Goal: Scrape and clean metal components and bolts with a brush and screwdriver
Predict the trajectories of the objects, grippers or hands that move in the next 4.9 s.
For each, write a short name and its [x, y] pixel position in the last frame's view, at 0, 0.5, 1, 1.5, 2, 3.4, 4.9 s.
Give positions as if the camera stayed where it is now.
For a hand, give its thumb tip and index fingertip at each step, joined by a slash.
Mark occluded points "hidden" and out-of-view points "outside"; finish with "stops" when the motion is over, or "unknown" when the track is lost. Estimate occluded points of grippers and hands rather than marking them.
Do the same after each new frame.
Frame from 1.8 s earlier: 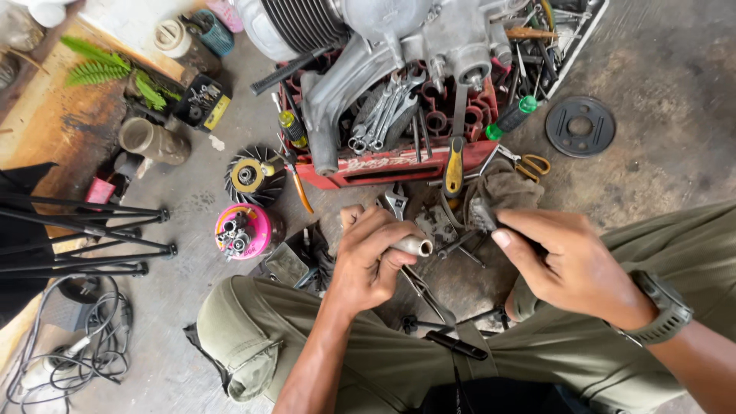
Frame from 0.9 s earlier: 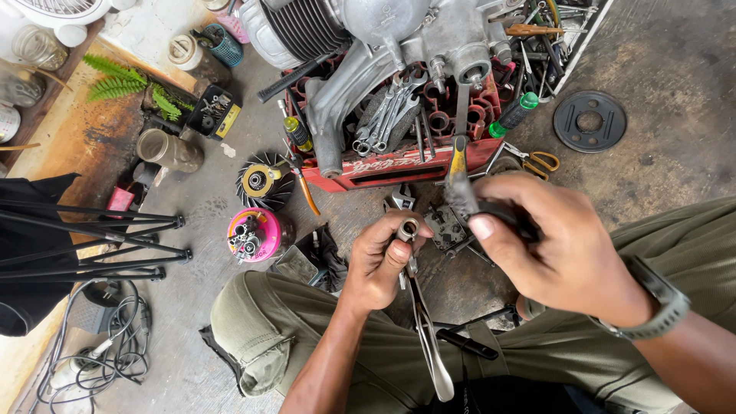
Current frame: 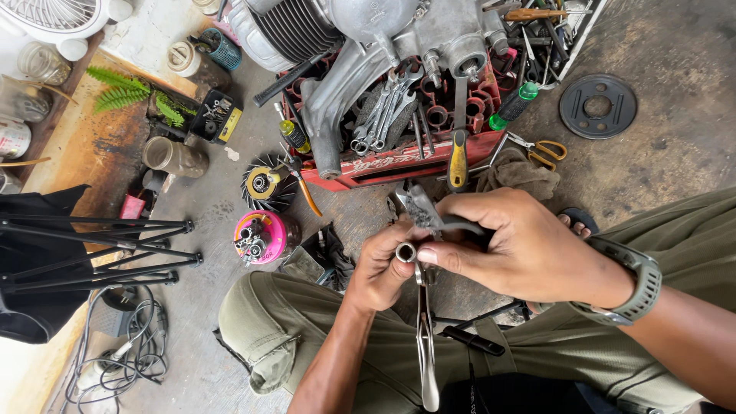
small wire brush: [435, 219] [439, 186] [438, 161] [442, 145] [501, 171] hidden hidden
silver locking pliers: [425, 334] [400, 302] [429, 261] [429, 248] [423, 222] [489, 228] [489, 228]
short metal sleeve: [406, 252] [404, 213] hidden hidden hidden [488, 204] hidden
beige rag: [517, 176] [517, 176] hidden hidden hidden outside [437, 44]
left hand: [409, 266]/[430, 234] [408, 232]/[430, 201] [419, 209]/[430, 178] [413, 204]/[431, 171] [385, 191]/[395, 171] [486, 217]/[484, 211] [444, 202]/[442, 203]
right hand: [422, 255]/[450, 255] [424, 218]/[424, 217] [412, 183]/[440, 217] [441, 162]/[450, 184] [494, 192]/[484, 209] outside [514, 209]/[521, 207]

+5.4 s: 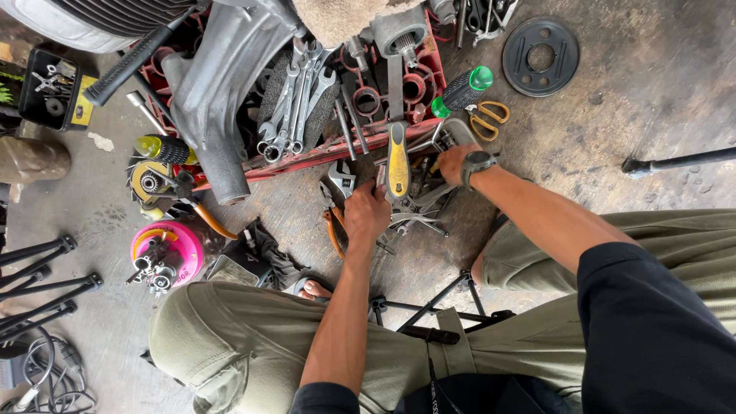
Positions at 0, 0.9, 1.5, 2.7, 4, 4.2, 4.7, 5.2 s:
small wire brush: hidden hidden [495, 158] [493, 131] [453, 287] [387, 301] [330, 310] [351, 285]
short metal sleeve: [381, 176] [381, 176] [408, 169] hidden hidden hidden hidden hidden
long rusty bolt: hidden hidden hidden [433, 127] [357, 276] [331, 276] [325, 284] [336, 259]
left hand: [382, 187]/[377, 184] [382, 186]/[378, 182] [415, 176]/[399, 184] [447, 157]/[438, 140] [365, 313]/[345, 293] [344, 315]/[325, 303] [328, 319]/[327, 303] [327, 295]/[331, 287]
right hand: [442, 165]/[445, 160] [441, 177]/[449, 170] [501, 174]/[507, 169] [487, 147]/[491, 158] [418, 343]/[420, 319] [411, 311]/[405, 297] [346, 309]/[353, 306] [363, 287]/[369, 278]

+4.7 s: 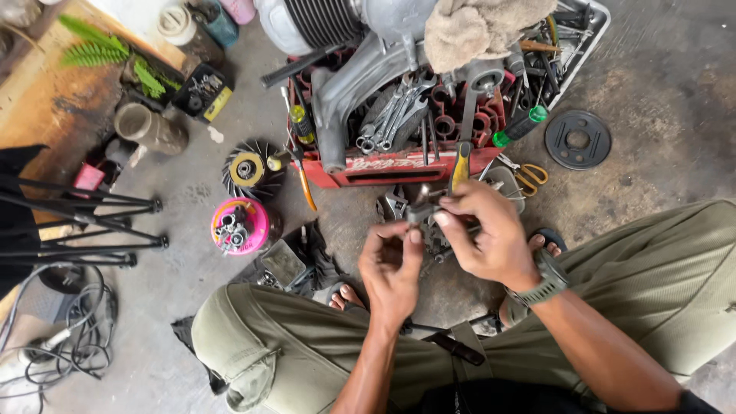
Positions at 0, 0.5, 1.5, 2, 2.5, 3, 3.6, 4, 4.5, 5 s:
small wire brush: [428, 210] [443, 202] [455, 196] [492, 182] [480, 192] [483, 197] [471, 202] [448, 226] [429, 217] [435, 207]
long rusty bolt: [419, 207] [424, 200] [431, 207] [448, 207] [463, 225] [448, 226] [449, 227] [423, 226] [407, 232] [406, 229]
left hand: [416, 232]/[413, 226] [412, 226]/[413, 224] [427, 232]/[418, 228] [441, 230]/[420, 208] [472, 264]/[447, 221] [467, 261]/[438, 187] [467, 249]/[451, 194] [448, 251]/[420, 200] [433, 251]/[400, 199] [427, 249]/[397, 198]
right hand: [440, 211]/[446, 210] [453, 203]/[456, 200] [465, 198]/[467, 195] [475, 195]/[463, 189] [472, 206]/[454, 192] [502, 198]/[475, 204] [470, 209]/[491, 199] [440, 228]/[458, 215] [413, 221]/[429, 210] [418, 210]/[438, 203]

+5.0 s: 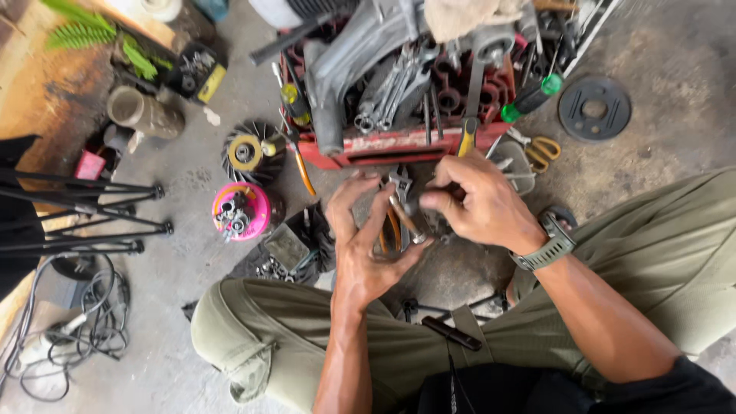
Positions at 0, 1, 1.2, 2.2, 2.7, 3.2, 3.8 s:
small wire brush: [437, 193] [432, 200] [430, 201] [446, 194] [449, 191] [437, 190] [421, 218]
right hand: [419, 197]/[440, 189] [417, 225]/[425, 228] [420, 223]/[429, 228] [446, 186]/[459, 182] [445, 186]/[457, 185] [444, 190]/[454, 185] [424, 211]/[441, 210]

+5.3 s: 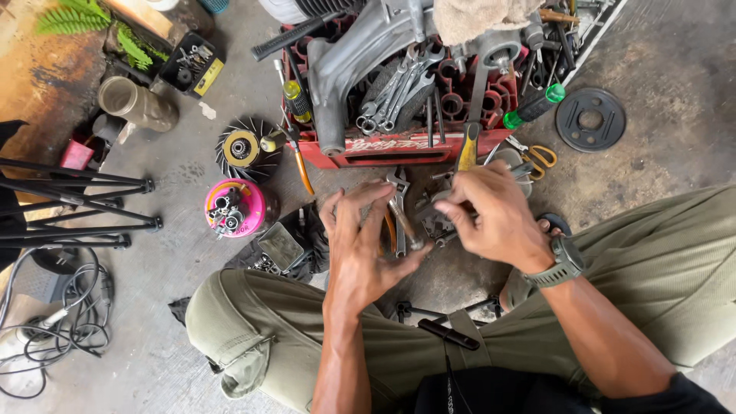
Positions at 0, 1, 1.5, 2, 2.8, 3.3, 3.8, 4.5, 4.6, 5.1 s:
small wire brush: [430, 207] [443, 197] [456, 205] [445, 213] [459, 201] [456, 202] [453, 201] [440, 221] [461, 194] [451, 202]
long rusty bolt: [405, 224] [415, 221] [423, 213] [424, 223] [425, 227] [417, 228] [421, 222] [419, 216] [422, 221] [418, 225]
left hand: [428, 247]/[394, 197] [444, 253]/[406, 188] [441, 241]/[420, 184] [441, 247]/[417, 189] [447, 254]/[418, 194] [441, 255]/[408, 192] [439, 246]/[414, 188] stops
right hand: [439, 204]/[451, 204] [452, 215]/[445, 209] [429, 229]/[452, 230] [459, 205]/[463, 201] [472, 203]/[478, 202] [466, 203]/[468, 199] [465, 195]/[473, 196] [445, 217]/[454, 220] [470, 193]/[478, 195] [457, 196]/[465, 196]

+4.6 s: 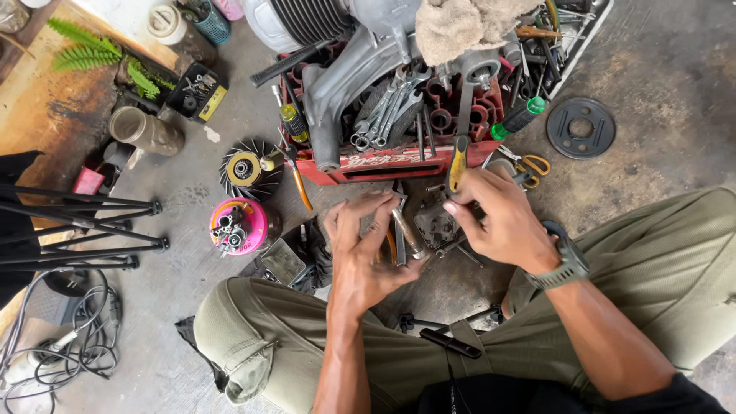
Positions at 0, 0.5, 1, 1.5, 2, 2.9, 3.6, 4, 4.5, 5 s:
small wire brush: [444, 205] [435, 212] [431, 216] [436, 222] [423, 232] [430, 216] [434, 216] [417, 233] [421, 235] [423, 218]
right hand: [452, 204]/[459, 205] [441, 206]/[448, 206] [438, 213]/[448, 212] [418, 257]/[441, 260] [433, 233]/[429, 226] [443, 213]/[445, 214] [436, 212]/[442, 219] [430, 229]/[432, 234] [429, 231]/[434, 234] [431, 214]/[439, 219]

